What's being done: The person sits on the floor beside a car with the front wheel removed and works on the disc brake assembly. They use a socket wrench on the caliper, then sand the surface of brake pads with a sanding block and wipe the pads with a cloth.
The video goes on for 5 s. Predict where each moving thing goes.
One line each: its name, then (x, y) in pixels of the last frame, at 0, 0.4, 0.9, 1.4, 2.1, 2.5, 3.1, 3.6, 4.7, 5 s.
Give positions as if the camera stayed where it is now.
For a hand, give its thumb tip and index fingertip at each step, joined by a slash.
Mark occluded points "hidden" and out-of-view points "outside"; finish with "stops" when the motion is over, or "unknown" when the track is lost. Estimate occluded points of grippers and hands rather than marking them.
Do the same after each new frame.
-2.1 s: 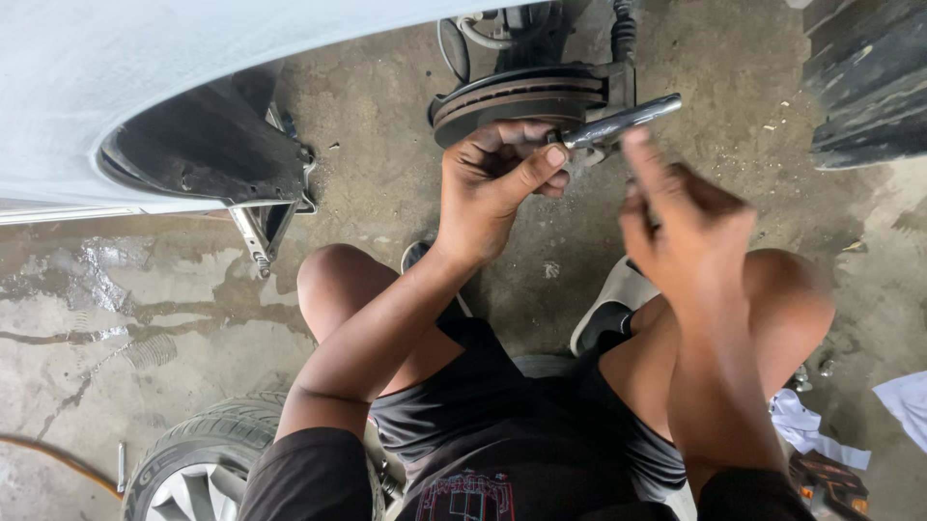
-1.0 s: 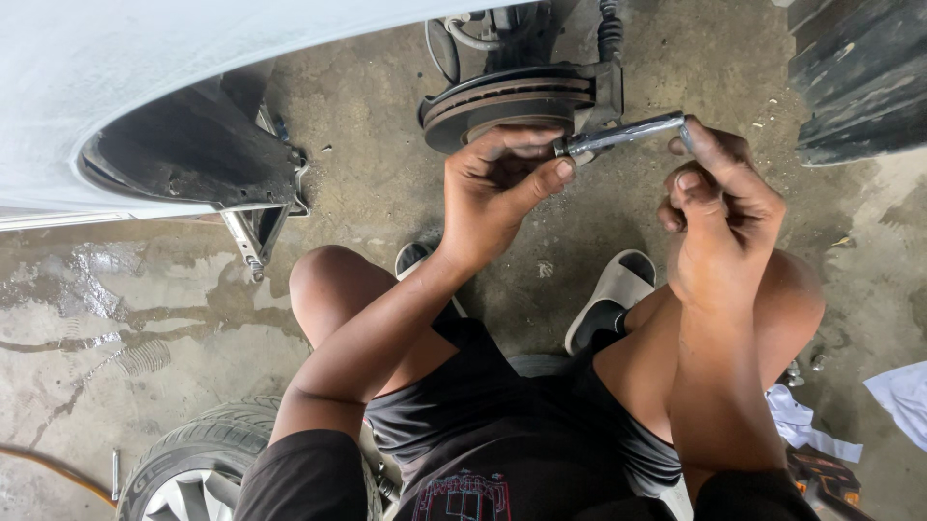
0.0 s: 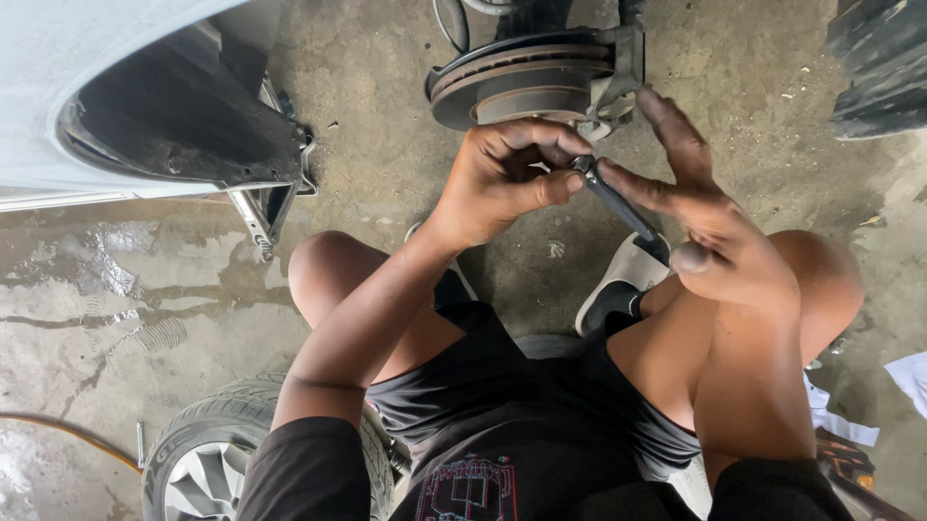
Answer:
metal caliper slide pin: (616, 200) (603, 189) (603, 164) (620, 152) (627, 114) (635, 111) (614, 120) (622, 122) (623, 113) (617, 110)
left hand: (572, 186)/(580, 150) (568, 183)/(577, 149) (547, 167)/(561, 129) (548, 161)/(562, 139) (566, 155)/(583, 153) (559, 150)/(574, 145) (567, 159)/(557, 147) (571, 167)/(561, 149) (564, 183)/(567, 170) (563, 182)/(563, 167)
right hand: (683, 254)/(610, 183) (768, 154)/(623, 209) (790, 140)/(674, 194) (818, 116)/(685, 157) (768, 144)/(724, 77) (599, 205)/(609, 121) (626, 175)/(659, 105) (592, 213)/(603, 147) (605, 221)/(603, 139) (609, 222)/(599, 136)

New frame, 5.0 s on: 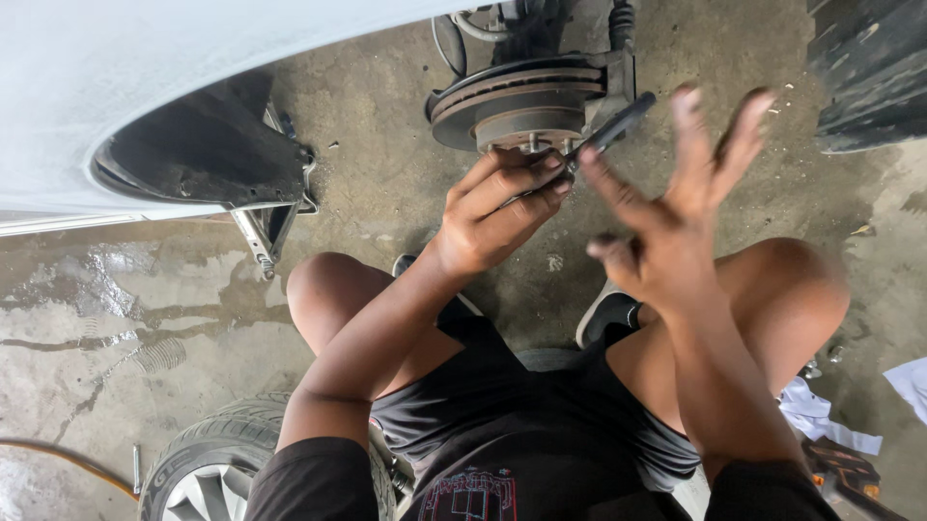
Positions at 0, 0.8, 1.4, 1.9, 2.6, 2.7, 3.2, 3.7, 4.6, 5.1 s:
metal caliper slide pin: (611, 130) (602, 157) (590, 151) (584, 154) (595, 153) (594, 153) (596, 136) (587, 121) (600, 131) (600, 123)
left hand: (561, 199)/(561, 185) (565, 197)/(556, 195) (531, 171)/(535, 169) (525, 162)/(533, 162) (533, 166)/(544, 171) (535, 168)/(546, 172) (535, 167)/(551, 161) (531, 168)/(538, 152) (548, 178)/(538, 161) (535, 170)/(533, 156)
right hand: (606, 236)/(594, 154) (612, 238)/(615, 152) (627, 199)/(644, 132) (663, 213)/(649, 136) (640, 215)/(642, 134) (618, 209)/(642, 137) (717, 201)/(647, 130) (664, 211)/(573, 172) (614, 235)/(582, 175) (590, 244)/(592, 171)

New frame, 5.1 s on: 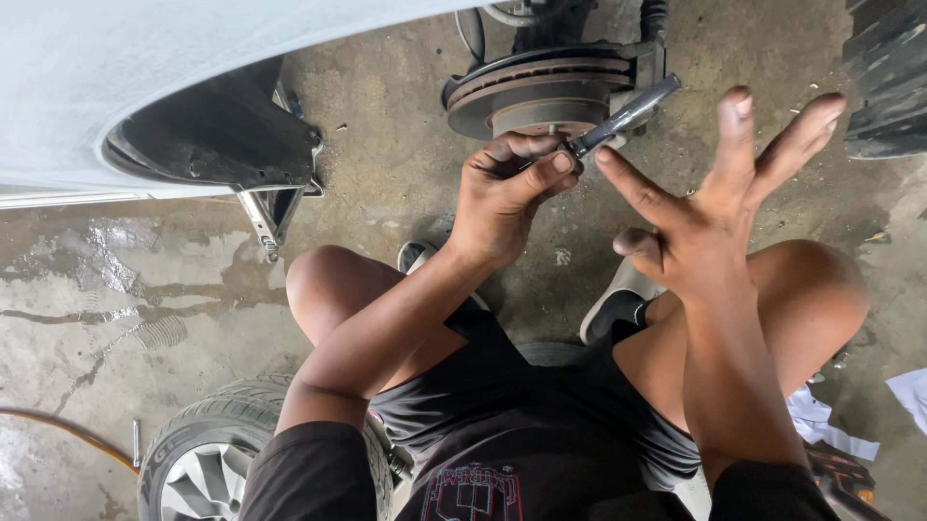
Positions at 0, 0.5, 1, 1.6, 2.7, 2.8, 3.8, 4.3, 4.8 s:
metal caliper slide pin: (624, 117) (629, 120) (629, 149) (624, 156) (590, 145) (595, 145) (453, 225) (619, 151) hidden
left hand: (553, 163)/(552, 148) (555, 162)/(560, 155) (572, 190)/(546, 188) (559, 206)/(568, 200) (559, 194)/(537, 197) (559, 190)/(532, 189) (446, 228)/(446, 214) (605, 121)/(605, 110) unknown
right hand: (606, 242)/(612, 166) (727, 198)/(606, 166) (890, 192)/(707, 145) (615, 276)/(600, 189) (674, 228)/(662, 136) (688, 227)/(654, 140) (661, 352)/(702, 376) (704, 359)/(714, 378) (750, 378)/(745, 392)

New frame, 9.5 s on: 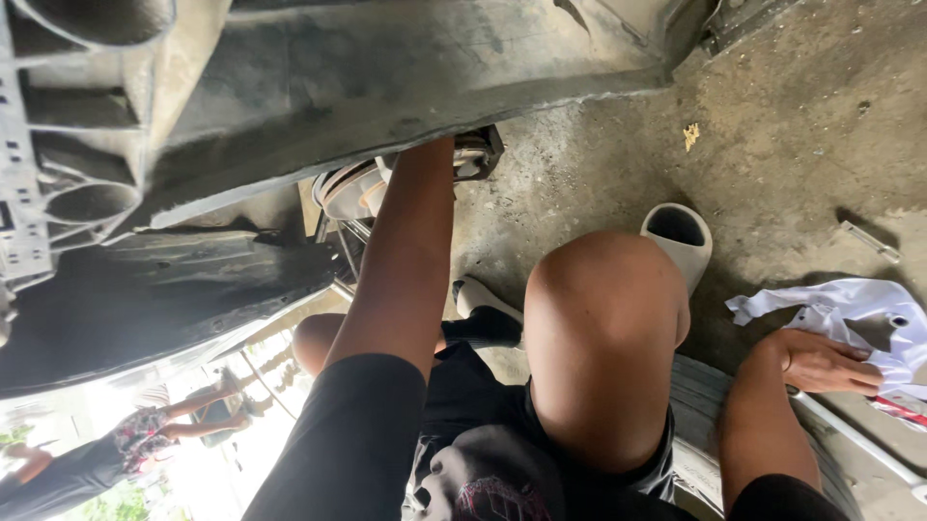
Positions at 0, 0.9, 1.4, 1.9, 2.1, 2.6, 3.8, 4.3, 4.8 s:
torn white rag with holes: (849, 311) (849, 311) (849, 311) outside outside outside (898, 364) stops
left hand: (463, 63)/(445, 56) (486, 49)/(466, 42) (562, 87)/(554, 63) outside outside outside (852, 292)/(843, 299) outside outside
right hand: outside/(916, 371) outside (915, 337)/(926, 356) outside outside outside (796, 330)/(856, 339) (873, 387)/outside outside

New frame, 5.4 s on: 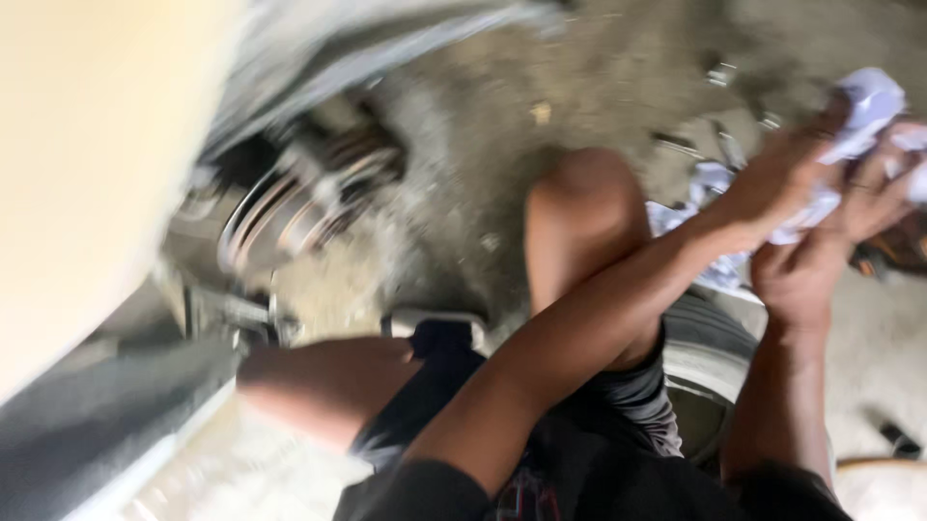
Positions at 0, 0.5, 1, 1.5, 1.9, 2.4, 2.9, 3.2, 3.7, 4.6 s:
white cloth piece: (860, 127) (491, 174) (336, 252) (390, 294) (429, 182) (427, 255) (665, 281) stops
left hand: (846, 121)/(861, 154) (471, 198)/(491, 192) (354, 247)/(363, 230) (354, 280)/(397, 260) (339, 306)/(433, 235) (459, 269)/(452, 260) (415, 217)/(405, 193) (391, 208)/(353, 195) (391, 194)/(348, 177) (384, 192)/(347, 179)
right hand: (777, 208)/(833, 143) (505, 174)/(505, 164) (373, 282)/(367, 266) (395, 308)/(409, 294) (414, 172)/(413, 168) (402, 243)/(416, 264) (510, 237)/(510, 231) (439, 150)/(421, 136) (383, 166)/(365, 120) (386, 150)/(375, 136)

